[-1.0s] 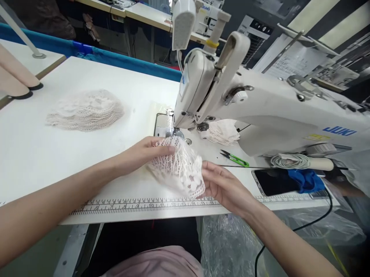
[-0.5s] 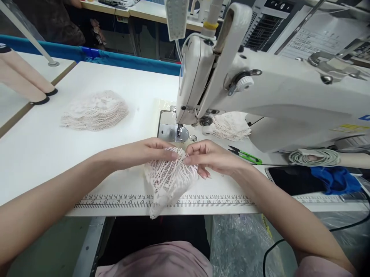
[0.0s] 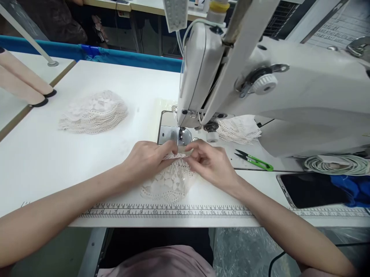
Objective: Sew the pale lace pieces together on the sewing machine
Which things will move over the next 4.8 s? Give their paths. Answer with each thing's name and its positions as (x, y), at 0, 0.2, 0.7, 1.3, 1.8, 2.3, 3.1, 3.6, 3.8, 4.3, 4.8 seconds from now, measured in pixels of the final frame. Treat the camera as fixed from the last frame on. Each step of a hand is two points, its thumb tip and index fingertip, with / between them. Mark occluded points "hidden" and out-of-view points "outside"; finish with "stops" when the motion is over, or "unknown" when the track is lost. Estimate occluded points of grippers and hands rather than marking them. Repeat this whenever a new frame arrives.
pale lace piece: (169, 178) (169, 179) (168, 182) (171, 186) (175, 179) (179, 178) (181, 172) (180, 175) (180, 176) (181, 163) (181, 161)
left hand: (179, 156)/(174, 152) (175, 155)/(172, 155) (175, 160)/(175, 159) (176, 165)/(178, 167) (174, 158)/(180, 151) (179, 168)/(182, 160) (179, 166)/(185, 155) (180, 167)/(184, 158) (180, 166)/(183, 158) (179, 156)/(184, 145) (178, 154)/(185, 144)
right hand: (185, 157)/(184, 153) (188, 160)/(182, 155) (189, 163)/(182, 161) (187, 172)/(184, 181) (183, 148)/(180, 151) (182, 149)/(176, 143) (204, 147)/(195, 137) (188, 154)/(177, 141) (188, 156)/(175, 141) (194, 152)/(188, 142) (194, 150)/(188, 140)

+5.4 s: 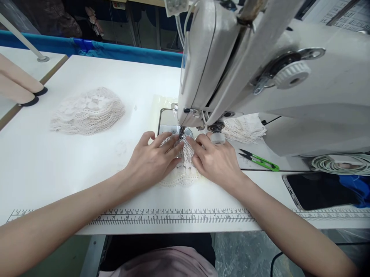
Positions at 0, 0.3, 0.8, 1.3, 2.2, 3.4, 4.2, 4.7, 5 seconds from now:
pale lace piece: (183, 161) (183, 160) (181, 152) (184, 144) (181, 151) (182, 143) stops
left hand: (180, 153)/(185, 144) (180, 152)/(185, 144) (167, 171)/(166, 176) (177, 149)/(175, 152) (173, 162)/(184, 156) (173, 151)/(186, 144) (180, 144)/(182, 151) stops
right hand: (197, 150)/(190, 138) (198, 148)/(190, 139) (201, 164)/(197, 170) (199, 147)/(190, 145) (193, 163)/(187, 164) (194, 148)/(185, 149) (189, 148)/(184, 149) (187, 147)/(185, 146) (185, 148)/(185, 148)

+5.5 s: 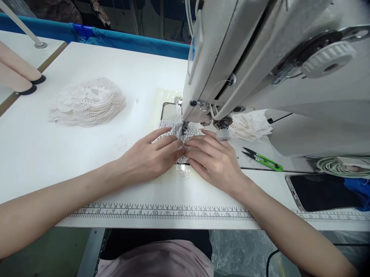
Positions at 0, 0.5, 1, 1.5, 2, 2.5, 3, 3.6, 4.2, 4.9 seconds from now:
pale lace piece: (182, 138) (182, 139) (181, 137) (182, 130) (180, 127) (179, 122) (178, 116) (176, 120) (183, 152) (185, 155)
left hand: (177, 156)/(184, 151) (175, 156)/(185, 150) (177, 151)/(186, 144) (178, 150)/(186, 142) (176, 153)/(186, 145) (177, 147)/(185, 139) (178, 143)/(186, 136) (175, 142)/(175, 132) (179, 152)/(185, 142) (185, 157)/(188, 142)
right hand: (190, 154)/(186, 156) (193, 155)/(186, 155) (193, 149)/(187, 149) (189, 149)/(185, 143) (190, 150)/(187, 142) (191, 146)/(187, 137) (189, 144)/(186, 132) (197, 142)/(189, 134) (190, 146)/(189, 136) (189, 145)/(190, 133)

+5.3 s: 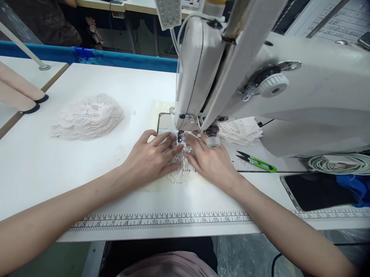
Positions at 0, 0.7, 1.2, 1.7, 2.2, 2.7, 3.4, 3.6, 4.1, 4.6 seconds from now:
pale lace piece: (182, 160) (182, 154) (181, 156) (181, 150) (180, 148) (179, 144) (177, 137) (176, 135) (173, 130) (171, 122)
left hand: (182, 161)/(183, 146) (178, 166)/(181, 154) (173, 161)/(180, 154) (173, 157)/(182, 150) (173, 156)/(183, 150) (173, 157)/(183, 151) (178, 162)/(180, 149) (177, 162)/(179, 149) (178, 158)/(179, 145) (176, 150)/(179, 138)
right hand: (187, 151)/(187, 136) (191, 158)/(182, 154) (195, 162)/(181, 160) (195, 158)/(180, 157) (195, 156)/(181, 153) (189, 157)/(181, 153) (187, 155)/(182, 149) (187, 154)/(182, 150) (185, 151)/(182, 145) (189, 150)/(188, 146)

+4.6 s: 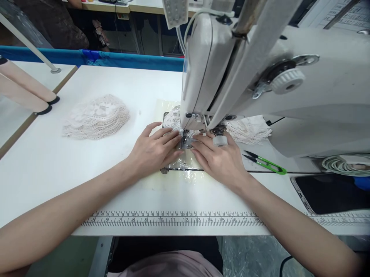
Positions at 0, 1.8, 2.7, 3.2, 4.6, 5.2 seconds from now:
pale lace piece: (176, 122) (176, 168) (172, 167) (172, 171) (166, 192) (175, 156)
left hand: (181, 149)/(185, 137) (187, 167)/(175, 170) (181, 160)/(178, 156) (166, 157)/(170, 165) (178, 173)/(185, 175) (182, 168)/(189, 163)
right hand: (195, 149)/(193, 145) (183, 176)/(194, 167) (189, 157)/(190, 152) (191, 159)/(188, 155) (195, 171)/(187, 173) (188, 147)/(188, 152)

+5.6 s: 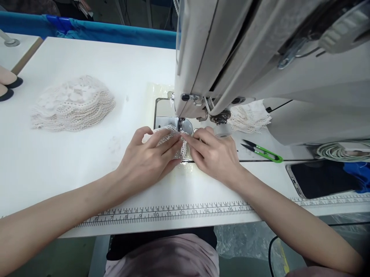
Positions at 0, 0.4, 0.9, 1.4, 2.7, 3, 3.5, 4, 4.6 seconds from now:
pale lace piece: (171, 142) (171, 141) (171, 142) (171, 138) (176, 130) (178, 133) (173, 142) (170, 133) (165, 125)
left hand: (180, 156)/(188, 144) (178, 153)/(186, 139) (180, 152)/(184, 139) (180, 149)/(185, 137) (169, 125)/(175, 130) (180, 133)/(179, 139) (174, 150)/(183, 147) (174, 150)/(183, 145) (175, 145)/(182, 138)
right hand: (194, 143)/(182, 138) (193, 143)/(184, 136) (194, 142)/(184, 135) (195, 139)/(185, 131) (191, 132)/(185, 133) (190, 131)/(187, 135) (190, 145)/(184, 148) (192, 143)/(186, 148) (190, 140)/(185, 140)

